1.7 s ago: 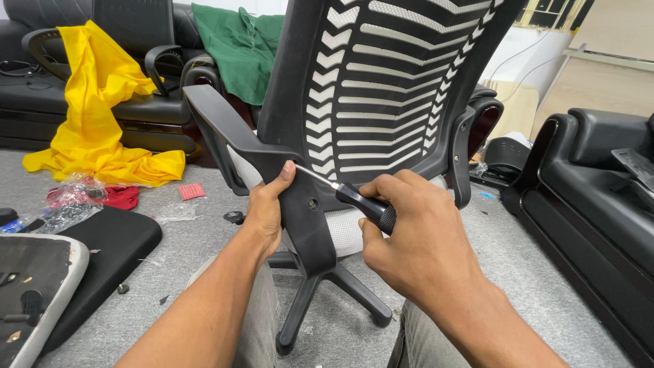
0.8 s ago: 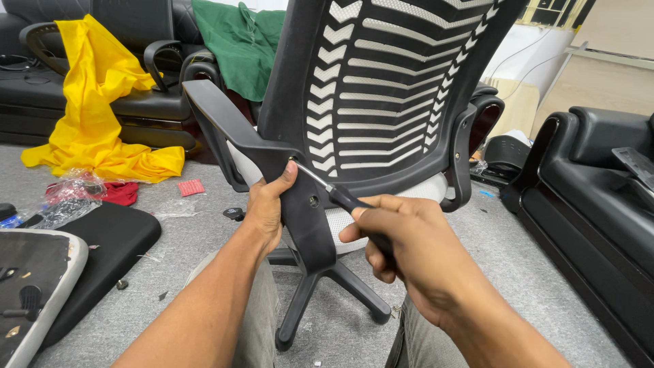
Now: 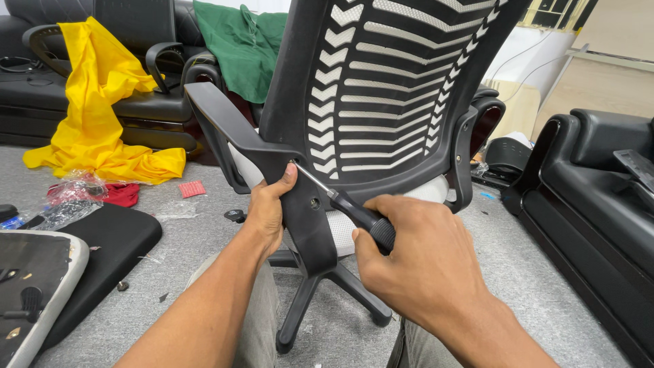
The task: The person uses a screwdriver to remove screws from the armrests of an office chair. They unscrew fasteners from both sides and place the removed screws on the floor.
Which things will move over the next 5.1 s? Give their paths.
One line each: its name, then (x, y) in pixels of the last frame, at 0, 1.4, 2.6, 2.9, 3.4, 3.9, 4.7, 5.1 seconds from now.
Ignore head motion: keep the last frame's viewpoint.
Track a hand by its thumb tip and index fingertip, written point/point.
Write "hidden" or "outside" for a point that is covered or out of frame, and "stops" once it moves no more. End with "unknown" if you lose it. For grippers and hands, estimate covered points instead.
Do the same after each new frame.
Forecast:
black-handled screwdriver: (347, 206) (352, 197) (349, 198) (352, 198) (361, 203) (352, 197) stops
right hand: (363, 234)/(370, 214) (374, 225)/(365, 195) (369, 224)/(371, 204) (383, 226)/(385, 213) (390, 199)/(374, 214) (375, 219)/(360, 196) (379, 227)/(381, 206) (385, 228)/(375, 197)

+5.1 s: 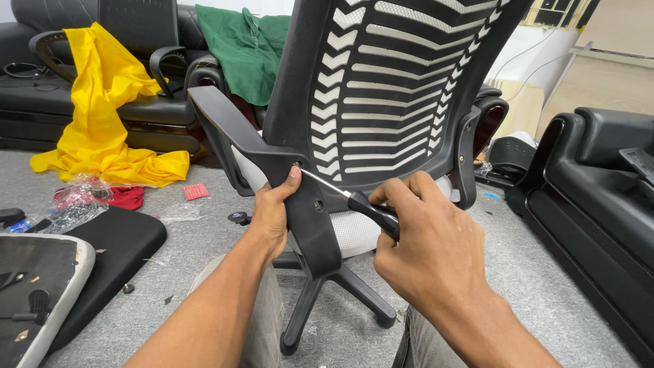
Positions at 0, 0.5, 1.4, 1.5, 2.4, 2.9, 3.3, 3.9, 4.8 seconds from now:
black-handled screwdriver: (358, 202) (379, 231) (375, 253) (376, 253) (362, 239) (371, 238) (380, 252) (368, 244) (384, 250)
left hand: (297, 166)/(294, 178) (300, 175)/(302, 189) (323, 213)/(313, 202) (322, 213)/(313, 202) (321, 214)/(312, 205) (317, 212)/(311, 205) (320, 211)/(313, 203) stops
right hand: (387, 230)/(377, 198) (386, 252)/(390, 249) (397, 256)/(386, 266) (396, 252)/(384, 263) (376, 261)/(379, 239) (384, 247)/(382, 240) (396, 248)/(379, 261) (379, 264)/(384, 261) (414, 258)/(397, 259)

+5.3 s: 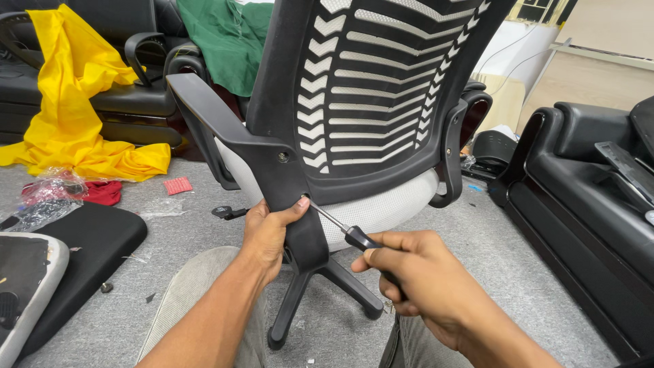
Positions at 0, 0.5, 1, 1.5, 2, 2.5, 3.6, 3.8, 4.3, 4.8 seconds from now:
black-handled screwdriver: (358, 239) (350, 239) (366, 255) (360, 253) (357, 245) (353, 251) (348, 244) (349, 243) (361, 247) (354, 240)
right hand: (368, 253)/(356, 269) (372, 272)/(365, 233) (390, 257)/(359, 256) (377, 248)/(356, 257) (364, 240)/(347, 263) (373, 279)/(364, 265) (362, 277)/(362, 245) (360, 267)/(354, 251) (383, 243)/(365, 252) (354, 262)/(351, 249)

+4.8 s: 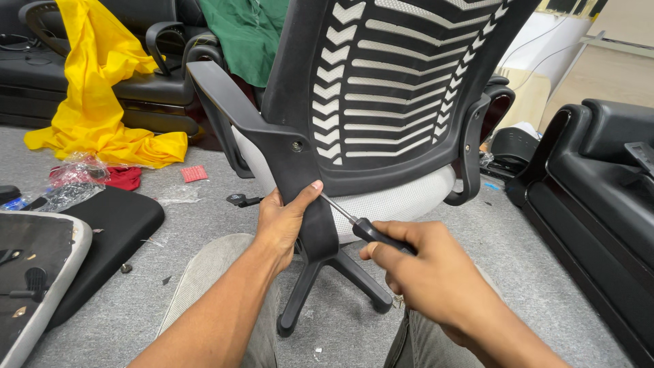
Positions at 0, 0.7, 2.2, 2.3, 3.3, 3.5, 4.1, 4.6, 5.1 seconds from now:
black-handled screwdriver: (369, 232) (382, 236) (368, 229) (368, 232) (375, 249) (368, 238) (375, 229) (370, 230) (368, 227)
right hand: (369, 253)/(365, 240) (411, 233)/(383, 244) (385, 245)/(371, 241) (363, 254)/(365, 233) (390, 249)/(378, 257) (372, 245)/(362, 243) (392, 241)/(373, 226) (378, 240)/(363, 237) (376, 243)/(360, 227)

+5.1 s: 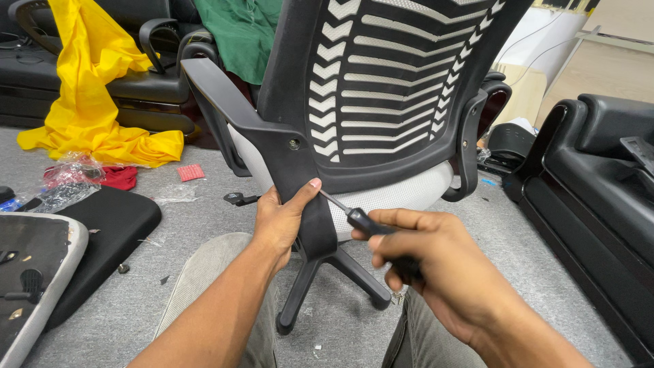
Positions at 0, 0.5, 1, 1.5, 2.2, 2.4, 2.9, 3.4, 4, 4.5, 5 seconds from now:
black-handled screwdriver: (365, 224) (367, 233) (364, 233) (383, 228) (366, 225) (354, 223) (383, 224) (368, 228) (365, 229) (370, 240) (362, 224)
right hand: (372, 239)/(357, 223) (374, 247)/(368, 264) (374, 264)/(376, 234) (406, 219)/(381, 231) (376, 253)/(372, 219) (389, 262)/(371, 224) (409, 219)/(390, 234) (368, 257)/(370, 256) (371, 261)/(371, 212) (379, 239)/(354, 248) (391, 256)/(379, 215)

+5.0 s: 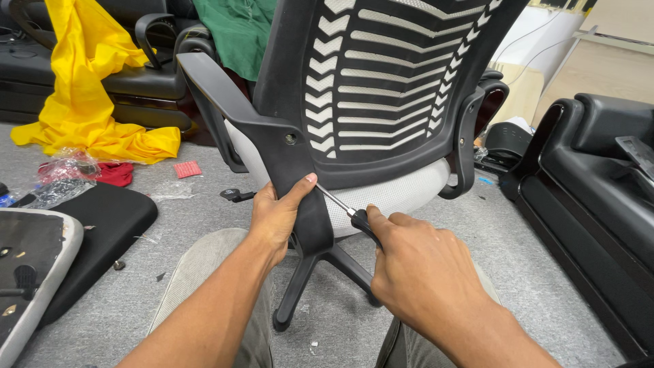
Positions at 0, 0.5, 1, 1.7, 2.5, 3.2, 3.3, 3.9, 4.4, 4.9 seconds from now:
black-handled screwdriver: (359, 220) (373, 220) (364, 227) (352, 218) (370, 224) (362, 220) (358, 219) (362, 217) (363, 218) (369, 219)
right hand: (388, 251)/(376, 211) (401, 226)/(384, 221) (378, 232)/(377, 243) (373, 249)/(365, 226) (372, 210)/(354, 235) (376, 255)/(377, 228) (374, 248)/(375, 220) (385, 242)/(391, 223) (374, 238)/(391, 219) (376, 234)/(387, 221)

